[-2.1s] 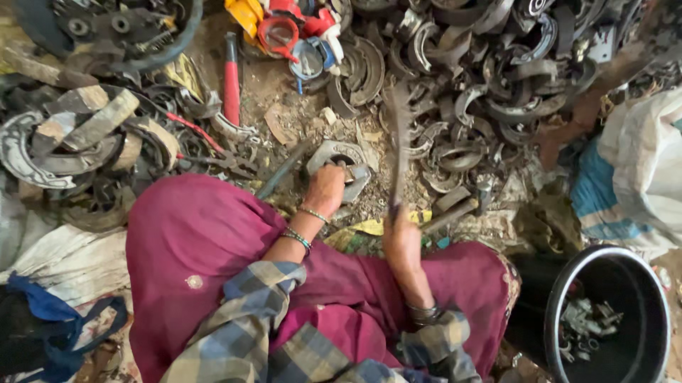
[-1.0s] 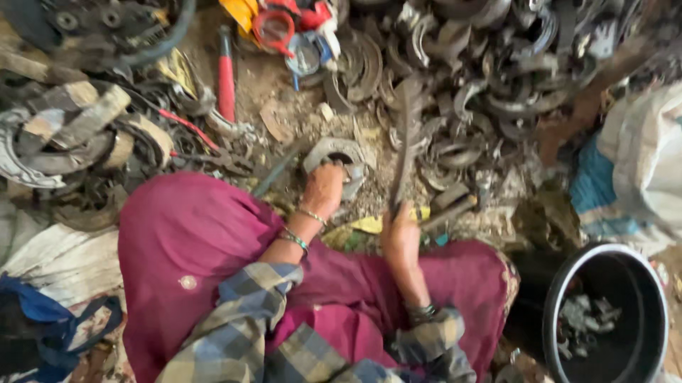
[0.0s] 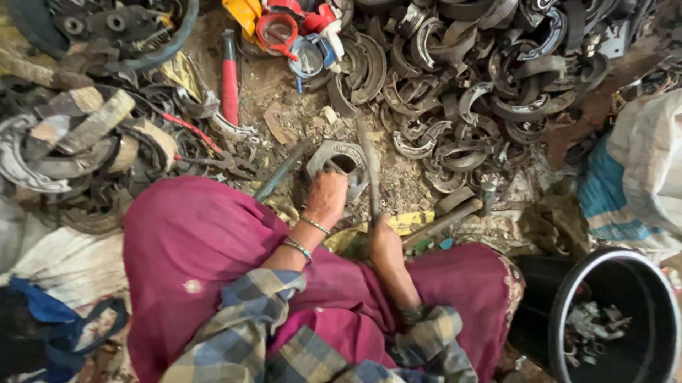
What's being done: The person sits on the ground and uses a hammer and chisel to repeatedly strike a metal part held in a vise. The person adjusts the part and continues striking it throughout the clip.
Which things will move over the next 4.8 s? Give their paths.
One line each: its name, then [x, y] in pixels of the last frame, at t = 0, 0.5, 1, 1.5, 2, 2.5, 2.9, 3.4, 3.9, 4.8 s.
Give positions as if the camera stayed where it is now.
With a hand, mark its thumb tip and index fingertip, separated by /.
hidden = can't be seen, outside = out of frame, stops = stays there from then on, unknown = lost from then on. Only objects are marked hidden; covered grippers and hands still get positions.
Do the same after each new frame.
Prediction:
long curved machete: [371, 176] [429, 169] [373, 177] [386, 175] [496, 188] [544, 243] [489, 145] [447, 138] [382, 174] [383, 180]
curved brake shoe with tan lining: [343, 174] [351, 179] [351, 179] [354, 180] [355, 179] [352, 182] [351, 181] [349, 175] [348, 179] [355, 165]
left hand: [338, 184]/[337, 185] [344, 184]/[343, 187] [346, 185]/[343, 189] [346, 185]/[343, 188] [341, 192]/[345, 187] [344, 189]/[343, 187] [341, 195]/[342, 196] [342, 194]/[343, 196] [339, 189]/[338, 193] [368, 175]/[353, 156]
right hand: [375, 222]/[382, 215] [388, 218]/[401, 209] [373, 224]/[382, 214] [379, 221]/[388, 219] [404, 214]/[409, 211] [426, 216]/[436, 215] [423, 214]/[434, 209] [407, 211]/[417, 208] [376, 229]/[387, 220] [362, 224]/[373, 219]

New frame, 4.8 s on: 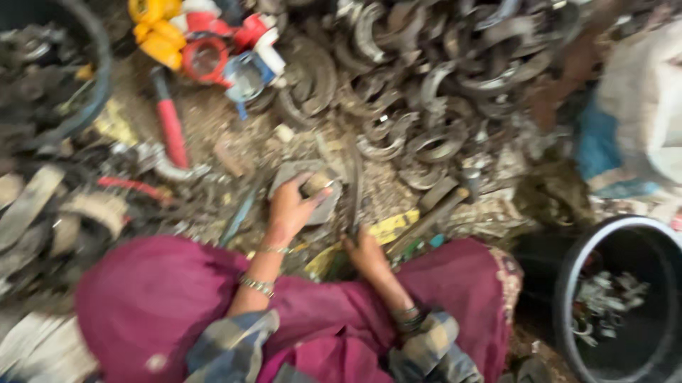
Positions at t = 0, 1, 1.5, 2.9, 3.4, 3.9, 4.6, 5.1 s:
long curved machete: [357, 186] [355, 181] [356, 192] [412, 173] [452, 161] [470, 150] [378, 156] [398, 155]
curved brake shoe with tan lining: [317, 183] [319, 190] [313, 167] [333, 189] [335, 191] stops
left hand: [331, 192]/[313, 173] [313, 155]/[306, 181] [294, 141]/[298, 173] [325, 162]/[315, 189] [328, 166]/[319, 193] [332, 169]/[321, 194] [339, 173]/[326, 196] [339, 170]/[327, 194]
right hand: [344, 235]/[355, 227] [342, 239]/[353, 228] [341, 246]/[354, 239] [370, 242]/[382, 229] [387, 236]/[402, 228] [390, 233]/[402, 226] [363, 219]/[369, 206] [368, 224]/[380, 213]

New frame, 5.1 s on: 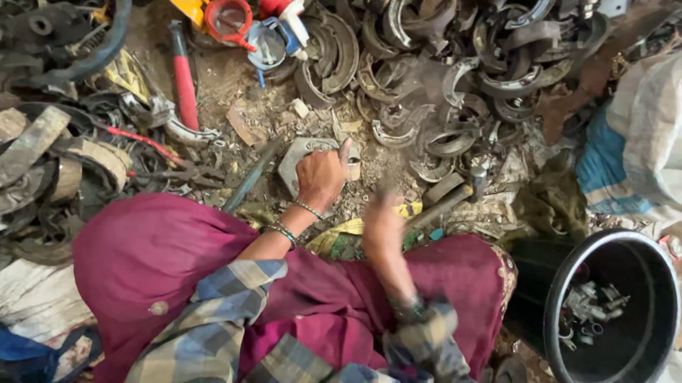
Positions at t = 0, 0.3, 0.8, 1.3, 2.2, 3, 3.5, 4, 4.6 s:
long curved machete: [410, 138] [503, 136] [473, 128] [508, 140] [427, 123] [368, 146] [368, 142] [367, 155] [365, 145]
curved brake shoe with tan lining: [348, 170] [349, 169] [346, 168] [345, 171] [341, 166] [340, 165] [339, 168] [336, 162] [334, 162]
left hand: [350, 147]/[334, 171] [347, 144]/[331, 168] [341, 144]/[326, 167] [340, 143]/[324, 167] [338, 142]/[323, 167] [338, 141]/[325, 165] [337, 139]/[322, 166] [330, 131]/[318, 159] [323, 135]/[312, 162]
right hand: [373, 204]/[386, 194] [409, 207]/[420, 202] [403, 207]/[412, 202] [408, 205]/[416, 203] [387, 201]/[399, 197] [360, 198]/[371, 191] [357, 195]/[369, 190] [363, 197]/[372, 185] [354, 208]/[365, 200]

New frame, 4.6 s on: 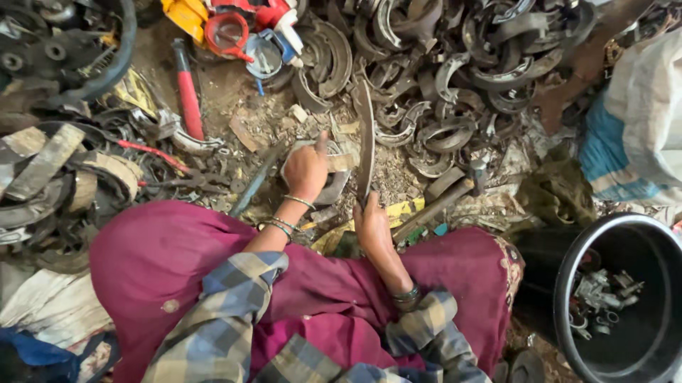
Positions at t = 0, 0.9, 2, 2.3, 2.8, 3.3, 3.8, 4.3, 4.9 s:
long curved machete: [367, 146] [365, 151] [361, 157] [393, 156] [372, 151] [347, 161] [376, 156] [366, 161] [359, 162]
curved brake shoe with tan lining: [336, 163] [319, 179] [318, 176] [319, 176] [321, 177] [315, 170] [335, 167] [327, 154] [333, 168]
left hand: [324, 136]/[315, 163] [338, 196]/[330, 183] [328, 190]/[328, 190] [331, 193]/[330, 195] [331, 190]/[330, 193] [328, 189]/[328, 191] [334, 174]/[336, 173] [322, 146]/[324, 157] [326, 143]/[314, 170]

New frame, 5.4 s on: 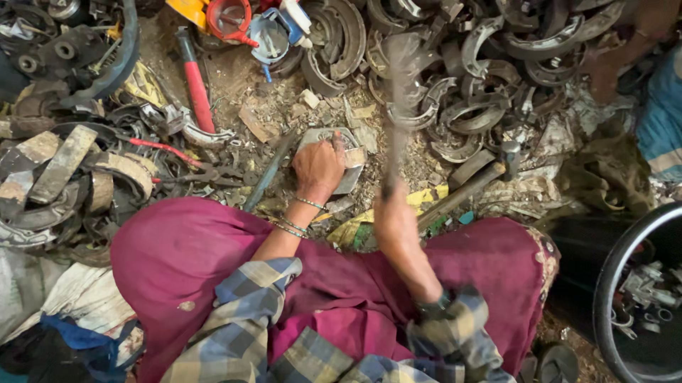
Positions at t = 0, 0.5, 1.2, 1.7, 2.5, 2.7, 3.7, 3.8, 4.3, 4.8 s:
long curved machete: [397, 122] [391, 117] [416, 109] [446, 97] [382, 139] [380, 144] [385, 139] [389, 134] [368, 148] [369, 146]
curved brake shoe with tan lining: [350, 157] [351, 160] [351, 157] [351, 156] [341, 139] [327, 133] [342, 143] [341, 145] [343, 147] [346, 147]
left hand: [338, 135]/[328, 159] [342, 136]/[334, 162] [342, 138]/[333, 163] [343, 138]/[334, 161] [327, 122]/[324, 154] [336, 128]/[323, 133] [335, 149]/[336, 147] [337, 153]/[339, 143] [348, 153]/[343, 146] [344, 147]/[338, 149]
right hand: [382, 194]/[393, 188] [378, 190]/[390, 182] [386, 194]/[400, 189] [400, 185]/[417, 178] [371, 194]/[380, 187] [372, 197]/[380, 191] [378, 200]/[391, 192] [379, 198]/[392, 194] [377, 206]/[389, 193] [374, 203]/[385, 194]

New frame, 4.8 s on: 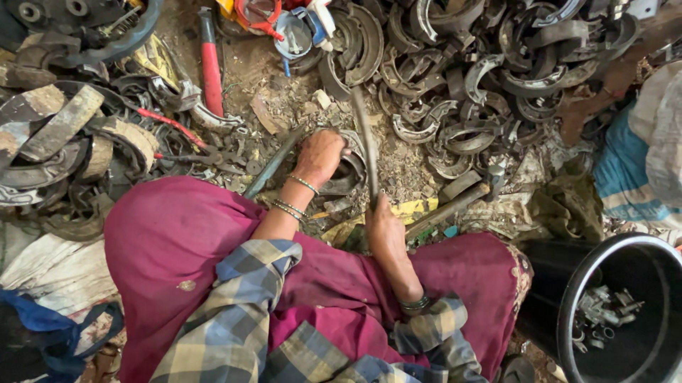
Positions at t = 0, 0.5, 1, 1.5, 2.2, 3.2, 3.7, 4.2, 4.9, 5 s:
long curved machete: [369, 152] [366, 155] [385, 145] [425, 143] [384, 146] [383, 146] [358, 144] [357, 146] [406, 113] [505, 147]
curved brake shoe with tan lining: [345, 150] [344, 146] [347, 149] [344, 142] [331, 125] [318, 129] [318, 128] [319, 132] [320, 124] [323, 127]
left hand: [343, 149]/[337, 151] [342, 144]/[338, 148] [338, 144]/[338, 145] [340, 143]/[337, 145] [334, 124]/[333, 116] [315, 148]/[322, 130] [318, 141]/[316, 146] [324, 143]/[320, 147] stops
right hand: [367, 207]/[379, 199] [370, 206]/[380, 201] [373, 200]/[386, 195] [382, 199]/[393, 196] [367, 199]/[376, 193] [367, 199]/[384, 178] [367, 201]/[374, 188] [365, 200]/[375, 188] [382, 194]/[396, 186] [400, 191]/[410, 186]

